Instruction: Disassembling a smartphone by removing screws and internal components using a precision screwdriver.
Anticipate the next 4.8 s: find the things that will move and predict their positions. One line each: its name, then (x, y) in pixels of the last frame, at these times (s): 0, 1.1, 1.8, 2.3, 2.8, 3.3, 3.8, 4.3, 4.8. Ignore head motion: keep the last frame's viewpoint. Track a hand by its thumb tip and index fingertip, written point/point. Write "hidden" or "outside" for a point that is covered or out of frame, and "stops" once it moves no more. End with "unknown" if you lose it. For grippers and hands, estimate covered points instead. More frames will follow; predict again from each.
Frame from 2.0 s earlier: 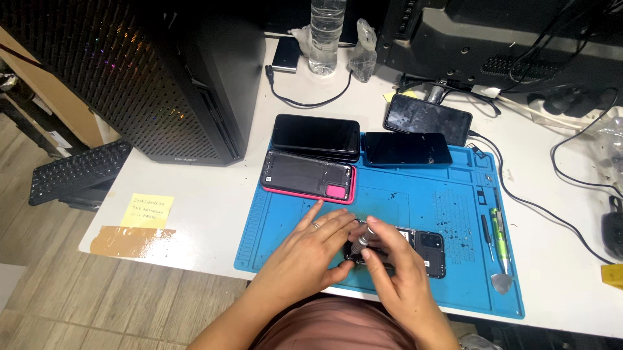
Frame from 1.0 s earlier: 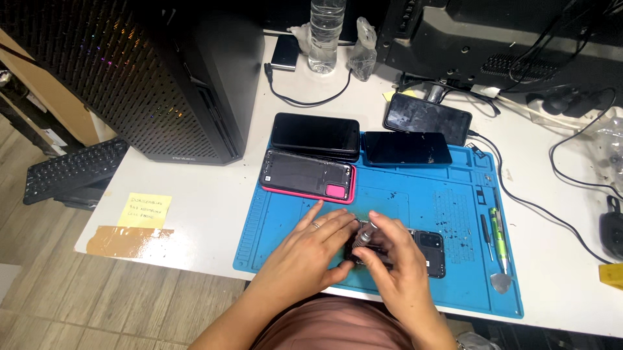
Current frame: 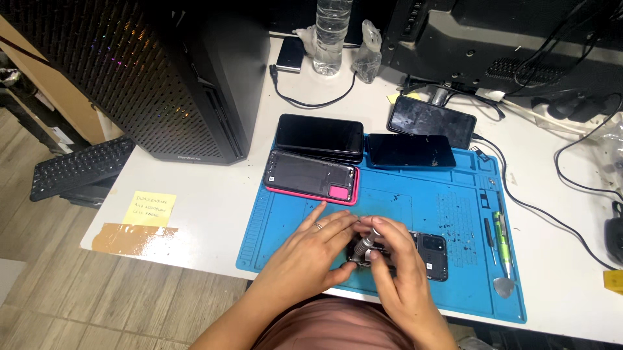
right hand: (376, 251)/(372, 222) (362, 261)/(374, 224) (367, 258)/(372, 223) (353, 265)/(374, 226) (358, 257)/(375, 220) (366, 261)/(376, 223) (360, 255)/(378, 217) (372, 255)/(373, 220) (363, 257)/(379, 217)

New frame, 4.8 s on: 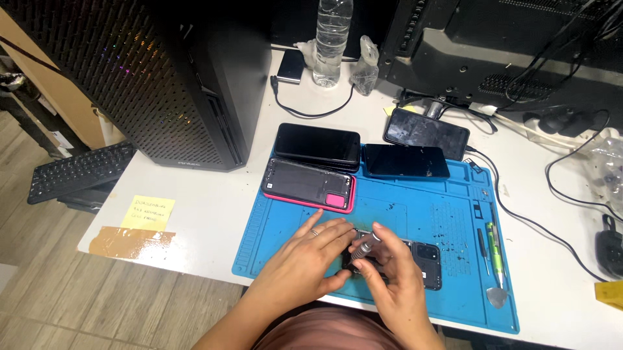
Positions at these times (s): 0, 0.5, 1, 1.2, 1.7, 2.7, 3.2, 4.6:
silver precision screwdriver: (364, 249) (389, 254) (380, 263) (377, 265) (373, 322) (356, 287) (379, 307) (407, 279)
left hand: (351, 272)/(356, 234) (347, 273)/(357, 232) (346, 269)/(357, 233) (346, 269)/(357, 233) (346, 269)/(357, 233) (347, 269)/(356, 234) (347, 269)/(357, 234) (338, 261)/(363, 256)
right hand: (358, 264)/(374, 226) (380, 268)/(409, 234) (373, 279)/(399, 251) (371, 280)/(394, 254) (366, 316)/(362, 304) (358, 317)/(353, 301) (361, 304)/(372, 297) (390, 284)/(413, 268)

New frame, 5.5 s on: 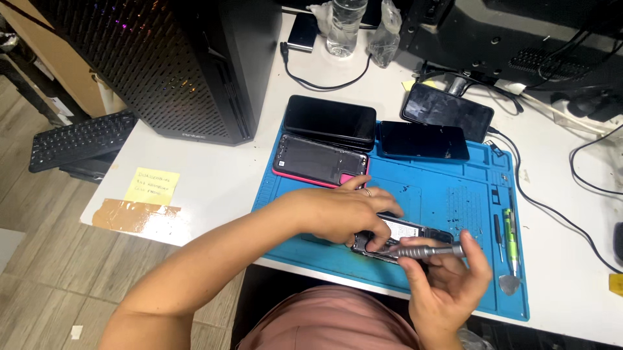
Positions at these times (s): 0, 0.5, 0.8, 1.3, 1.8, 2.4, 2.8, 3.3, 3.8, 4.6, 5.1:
silver precision screwdriver: (421, 252) (413, 267) (407, 265) (406, 264) (408, 265) (390, 230) (387, 230) (380, 230) stops
left hand: (349, 234)/(363, 250) (365, 254)/(368, 204) (368, 251)/(377, 203) (370, 253)/(378, 203) (374, 248)/(382, 205) (373, 247)/(379, 202) (372, 247)/(376, 201) (371, 248)/(376, 199) (372, 250)/(378, 200) (367, 246)/(378, 200) (373, 256)/(373, 195)
right hand: (403, 260)/(464, 235) (394, 271)/(450, 254) (388, 270)/(436, 252) (387, 269)/(434, 249) (389, 270)/(439, 250) (376, 246)/(409, 202) (376, 247)/(405, 203) (381, 245)/(389, 206) (385, 243)/(386, 209) (371, 248)/(389, 206) (374, 243)/(387, 203)

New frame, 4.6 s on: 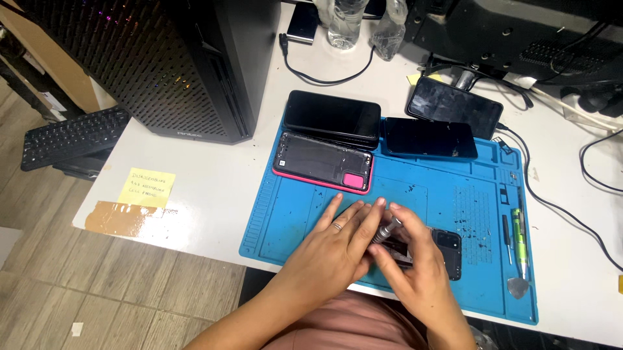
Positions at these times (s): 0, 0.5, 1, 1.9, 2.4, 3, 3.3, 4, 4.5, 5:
silver precision screwdriver: (386, 232) (384, 231) (387, 229) (382, 247) (389, 238) (387, 239) (387, 239) (393, 236) (391, 236) (411, 242)
left hand: (371, 251)/(382, 204) (377, 261)/(377, 198) (377, 252)/(384, 204) (359, 262)/(383, 202) (372, 260)/(385, 201) (372, 262)/(381, 197) (358, 259)/(385, 204) (365, 251)/(400, 213) (361, 249)/(401, 210) (363, 250)/(399, 205)
right hand: (375, 253)/(394, 209) (378, 248)/(392, 205) (375, 251)/(396, 207) (368, 263)/(390, 230) (374, 255)/(400, 222) (388, 251)/(393, 215) (382, 254)/(402, 215) (384, 251)/(409, 217) (380, 253)/(404, 217) (399, 253)/(441, 221)

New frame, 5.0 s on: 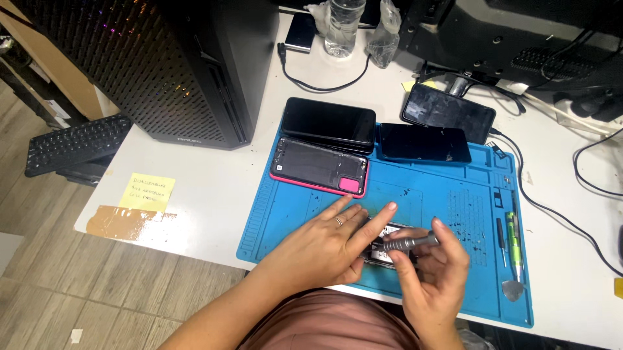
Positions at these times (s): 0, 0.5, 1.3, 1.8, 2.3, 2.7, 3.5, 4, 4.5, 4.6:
silver precision screwdriver: (404, 244) (397, 222) (393, 214) (390, 209) (393, 206) (394, 207) (393, 209) (391, 207) (415, 205) (418, 205)
left hand: (358, 253)/(391, 208) (356, 251)/(389, 203) (357, 250)/(385, 202) (357, 250)/(385, 202) (355, 252)/(386, 200) (357, 252)/(385, 198) (358, 255)/(385, 196) (361, 255)/(384, 194) (366, 256)/(381, 218) (367, 248)/(372, 230)
right hand: (393, 255)/(433, 224) (385, 236)/(418, 198) (380, 229)/(406, 194) (382, 228)/(395, 191) (375, 230)/(399, 186) (384, 226)/(402, 185) (399, 229)/(404, 187) (391, 222)/(403, 182) (403, 215)/(438, 176) (407, 217)/(442, 179)

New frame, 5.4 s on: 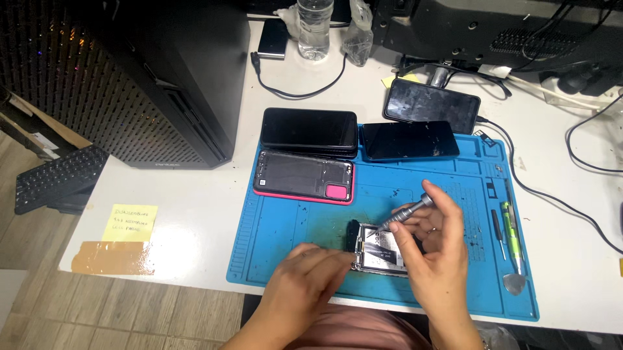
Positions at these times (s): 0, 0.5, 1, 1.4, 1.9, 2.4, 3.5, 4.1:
silver precision screwdriver: (404, 214) (415, 216) (407, 211) (359, 207) (356, 215) (368, 207) (373, 203) (374, 211)
small black phone speaker module: (352, 236) (327, 233) (329, 216) (328, 211) (328, 210) (333, 211) (337, 215) (337, 218)
left hand: (345, 268)/(352, 257) (308, 239)/(308, 241) (304, 222)/(303, 219) (303, 213)/(302, 211) (305, 214)/(304, 213) (316, 226)/(314, 199) (315, 223)/(316, 217) (317, 225)/(318, 222)
right hand: (394, 226)/(426, 184) (411, 226)/(441, 186) (403, 224)/(396, 185) (350, 230)/(353, 200) (354, 221)/(347, 203) (353, 222)/(353, 202) (358, 214)/(372, 214) (357, 221)/(360, 216)

